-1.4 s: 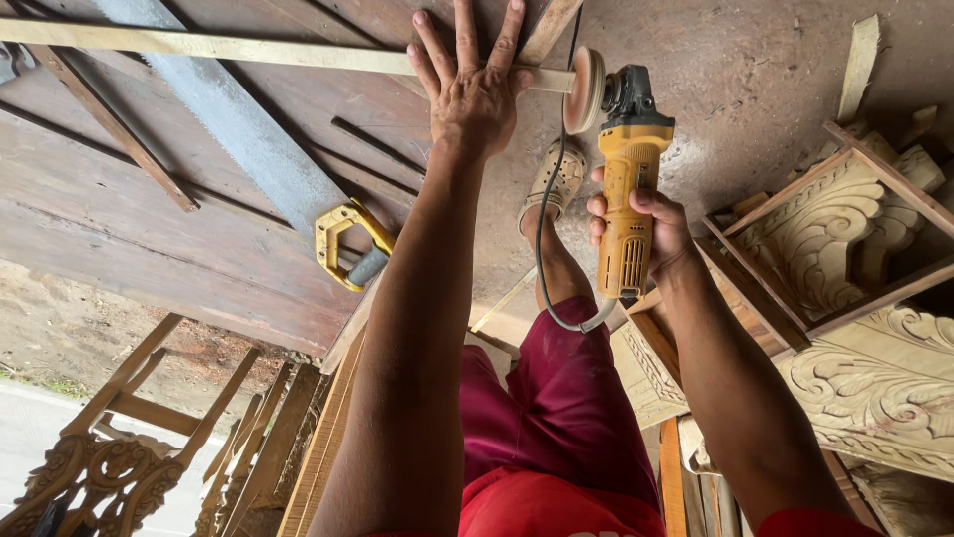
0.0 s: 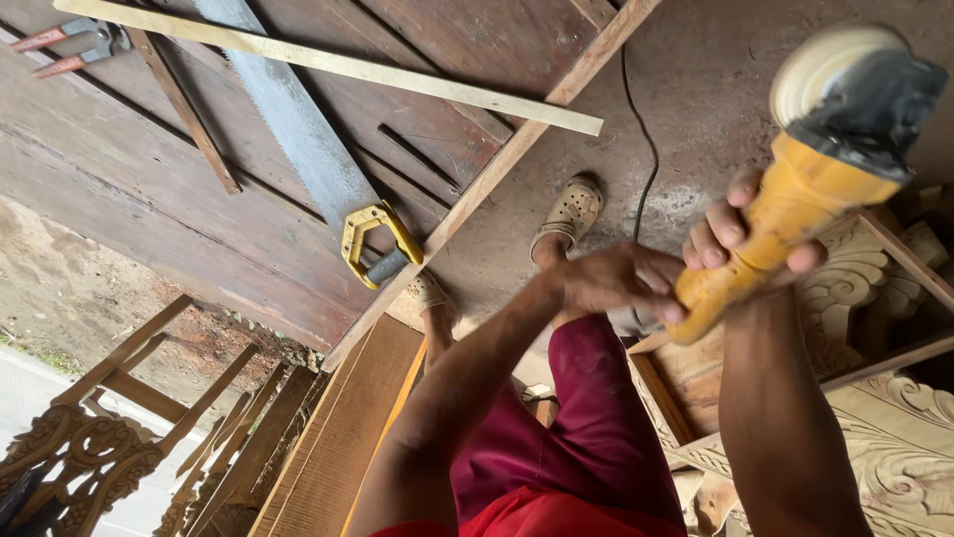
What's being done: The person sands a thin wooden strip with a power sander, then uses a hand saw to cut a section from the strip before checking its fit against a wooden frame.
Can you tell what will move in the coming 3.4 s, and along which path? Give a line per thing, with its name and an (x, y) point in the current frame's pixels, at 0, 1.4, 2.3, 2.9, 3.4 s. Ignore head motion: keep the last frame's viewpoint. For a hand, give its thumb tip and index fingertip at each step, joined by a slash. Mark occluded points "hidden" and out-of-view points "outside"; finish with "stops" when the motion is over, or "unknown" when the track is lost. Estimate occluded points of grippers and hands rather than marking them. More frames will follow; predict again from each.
yellow power sander: (797, 186) (557, 37) hidden hidden hidden
thin pale wooden strip: (328, 63) (216, 233) (163, 249) (253, 309) (273, 326)
left hand: (682, 315)/(692, 272) (386, 285)/(378, 270) (307, 284)/(300, 280) (309, 297)/(312, 296) (333, 309)/(337, 310)
right hand: (802, 265)/(744, 198) (582, 100)/(602, 16) (376, 327)/(380, 327) (355, 313)/(362, 306) (346, 309)/(355, 303)

